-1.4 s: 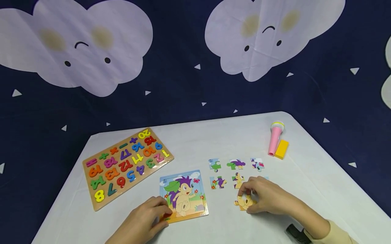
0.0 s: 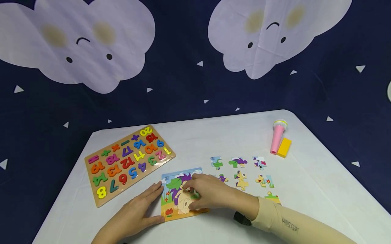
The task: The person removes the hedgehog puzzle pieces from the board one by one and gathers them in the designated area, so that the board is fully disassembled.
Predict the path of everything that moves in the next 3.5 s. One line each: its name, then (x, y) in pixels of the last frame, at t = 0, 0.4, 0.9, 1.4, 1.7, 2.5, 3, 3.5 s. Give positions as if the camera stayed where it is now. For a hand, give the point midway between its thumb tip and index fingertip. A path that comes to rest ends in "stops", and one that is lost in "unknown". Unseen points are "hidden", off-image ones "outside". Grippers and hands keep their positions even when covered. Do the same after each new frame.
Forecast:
jigsaw piece with red apple: (170, 209) (170, 209) (170, 209) (170, 209) (170, 209) (173, 208) (197, 201) hidden
right hand: (186, 201) (178, 203) (173, 207) (173, 209) (173, 209) (177, 207) (199, 200) unknown

